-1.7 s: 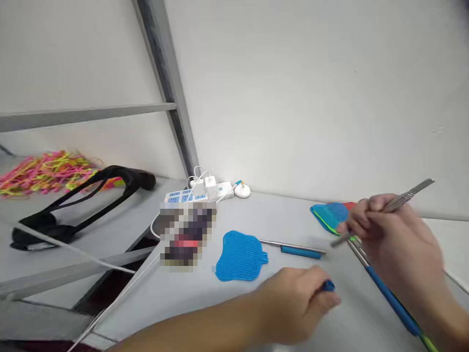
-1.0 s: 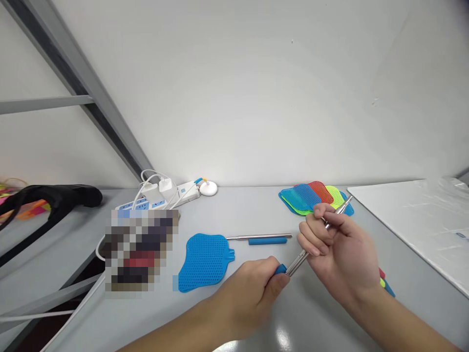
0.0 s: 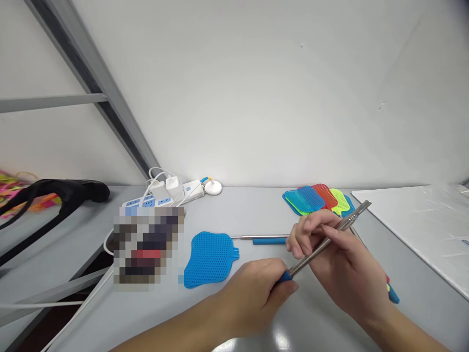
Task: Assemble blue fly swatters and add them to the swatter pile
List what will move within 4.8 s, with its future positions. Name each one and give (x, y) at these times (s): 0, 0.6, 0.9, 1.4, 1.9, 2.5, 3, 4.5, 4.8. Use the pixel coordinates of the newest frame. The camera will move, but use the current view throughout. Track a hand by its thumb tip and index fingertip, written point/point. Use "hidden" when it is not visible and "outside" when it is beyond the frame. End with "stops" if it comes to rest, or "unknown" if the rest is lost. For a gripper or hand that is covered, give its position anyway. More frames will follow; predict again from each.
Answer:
telescopic metal rod: (327, 240) (298, 244) (306, 248) (302, 258) (301, 263) (310, 288) (265, 269) (279, 243) (278, 243)
blue handle grip: (282, 279) (280, 276) (286, 276) (283, 280) (279, 281) (273, 293) (312, 276) hidden hidden
blue mesh swatter head: (210, 257) (210, 257) (210, 257) (210, 257) (210, 257) (211, 262) (209, 262) (237, 214) (237, 215)
left hand: (292, 282)/(279, 294) (298, 286)/(294, 282) (299, 295)/(294, 282) (296, 291)/(299, 287) (295, 291)/(298, 290) (229, 274)/(231, 240) (221, 273)/(221, 240) (253, 225)/(258, 236) (254, 228)/(259, 240)
right hand: (321, 226)/(313, 233) (293, 226)/(303, 265) (295, 225)/(313, 267) (294, 242)/(308, 280) (291, 246)/(303, 283) (290, 279)/(307, 309) (252, 275)/(259, 276) (276, 245)/(274, 249) (277, 246)/(268, 247)

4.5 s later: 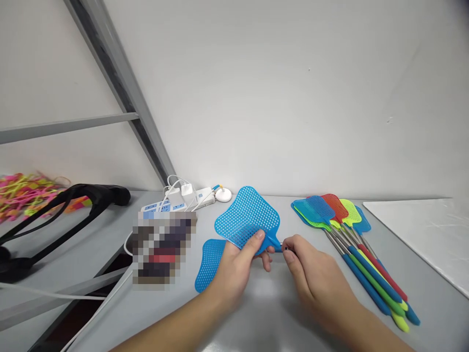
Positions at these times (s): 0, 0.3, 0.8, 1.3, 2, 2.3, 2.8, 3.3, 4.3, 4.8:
telescopic metal rod: (289, 250) (288, 250) (287, 252) (290, 253) (261, 230) (263, 235) (277, 250) (277, 253) outside outside
blue handle grip: hidden hidden (344, 284) (318, 268) (290, 250) (288, 255) hidden hidden hidden hidden
blue mesh swatter head: (248, 221) (248, 222) (248, 219) (253, 221) (219, 203) (221, 202) (235, 214) (223, 229) hidden hidden
left hand: (264, 231)/(268, 243) (265, 234)/(269, 246) (270, 237)/(275, 250) (276, 243)/(274, 261) (240, 210)/(238, 225) (244, 214)/(244, 230) (272, 241)/(275, 257) (267, 243)/(274, 247) outside outside
right hand: (286, 252)/(284, 257) (287, 254)/(278, 255) (287, 254)/(275, 248) (282, 254)/(276, 252) (285, 251)/(293, 266) (282, 247)/(288, 274) (279, 260)/(280, 274) (283, 261)/(297, 276) outside outside

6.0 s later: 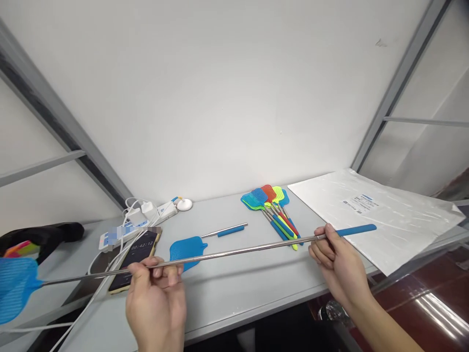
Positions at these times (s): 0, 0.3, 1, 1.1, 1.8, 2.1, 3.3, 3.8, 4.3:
telescopic metal rod: (194, 259) (195, 260) (265, 253) (276, 258) (254, 250) (243, 262) (266, 224) (272, 210) (274, 206)
blue handle grip: (355, 230) (366, 219) (363, 261) (366, 254) (300, 237) (258, 246) (289, 246) (285, 221) (285, 220)
blue mesh swatter head: (12, 288) outside (99, 254) (124, 267) (180, 268) (202, 287) (239, 200) (255, 194) (262, 190)
left hand: (140, 259)/(156, 264) (138, 270)/(159, 268) (264, 256)/(282, 253) (241, 255)/(256, 242) (174, 263)/(188, 257) (204, 265)/(210, 266) (229, 232)/(233, 228) unknown
right hand: (331, 224)/(316, 233) (338, 212)/(332, 222) (334, 245)/(332, 255) (338, 243)/(335, 249) (282, 231)/(276, 237) (249, 244)/(234, 250) (280, 252)/(280, 234) (284, 222)/(282, 212) (283, 221)/(283, 215)

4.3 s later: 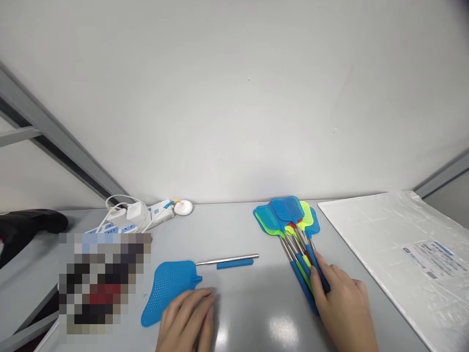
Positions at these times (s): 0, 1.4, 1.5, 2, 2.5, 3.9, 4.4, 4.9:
blue handle grip: (317, 267) (319, 283) stops
telescopic metal rod: (227, 259) (237, 281) (239, 279) (226, 332) (268, 287) (223, 319) (231, 311) (231, 314)
blue handle grip: (235, 264) (241, 271) (236, 275) (218, 305) (225, 317) hidden hidden hidden
left hand: (207, 317)/(215, 300) (227, 349)/(228, 350) (223, 347)/(227, 346) (218, 335)/(225, 318) (218, 337)/(228, 342) (210, 339)/(228, 350) (216, 331)/(231, 348) (217, 330)/(231, 345)
right hand: (314, 271)/(313, 255) (232, 279)/(240, 289) (231, 279)/(238, 288) (212, 307)/(217, 317) (282, 269)/(263, 277) (208, 328)/(199, 336) (213, 317)/(204, 326) (217, 314)/(205, 328)

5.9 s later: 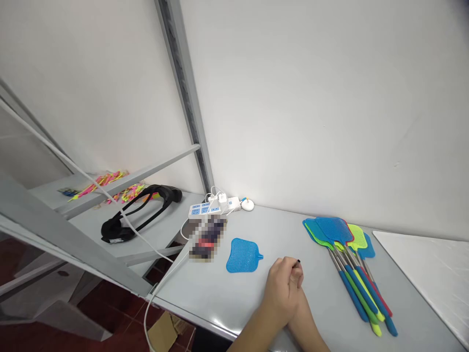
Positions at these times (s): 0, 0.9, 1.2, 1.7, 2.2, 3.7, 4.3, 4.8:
telescopic metal rod: (298, 264) (279, 270) (278, 269) (276, 275) (276, 273) (283, 281) (267, 275) (288, 267)
blue mesh swatter head: (243, 255) (245, 254) (246, 256) (245, 259) (240, 249) (248, 255) (190, 249) (190, 237)
left hand: (296, 267)/(300, 282) (252, 268)/(252, 248) (253, 269)/(253, 253) (253, 272)/(254, 256) (229, 244)/(223, 238) (278, 277)/(282, 272) (227, 254)/(227, 252) (217, 239)/(220, 240)
right hand: (277, 270)/(268, 274) (293, 289)/(291, 275) (294, 285)/(289, 273) (297, 289)/(287, 278) (293, 293)/(288, 278) (285, 288)/(280, 289) (305, 292)/(318, 306) (368, 298)/(367, 287)

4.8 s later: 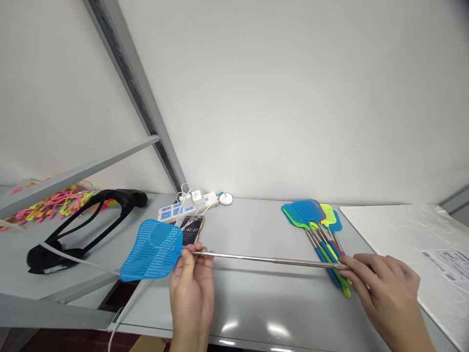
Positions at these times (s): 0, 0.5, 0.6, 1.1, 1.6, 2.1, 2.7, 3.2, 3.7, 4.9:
telescopic metal rod: (270, 260) (280, 265) (275, 264) (264, 256) (252, 255) (248, 262) (253, 263) (258, 270) (284, 258) (272, 261)
blue handle grip: hidden (409, 284) (388, 269) (419, 275) (435, 280) (427, 283) (437, 285) (387, 266) (403, 268) (312, 285)
blue mesh swatter head: (153, 250) (161, 246) (149, 256) (136, 240) (113, 237) (119, 248) (113, 244) (147, 274) (177, 250) (233, 240)
left hand: (188, 247)/(193, 246) (248, 255)/(260, 257) (253, 257)/(265, 258) (221, 247)/(230, 249) (192, 243)/(201, 244) (223, 251)/(233, 253) (233, 253)/(239, 254) (285, 261)/(291, 264) (193, 244)/(205, 241) (252, 244)/(264, 254)
right hand: (341, 273)/(339, 262) (362, 292)/(372, 285) (342, 284)/(339, 281) (329, 256)/(317, 262) (379, 264)/(366, 268) (383, 269)/(369, 272) (385, 271)/(373, 275) (335, 261)/(321, 265) (383, 258)/(360, 259) (304, 284)/(303, 280)

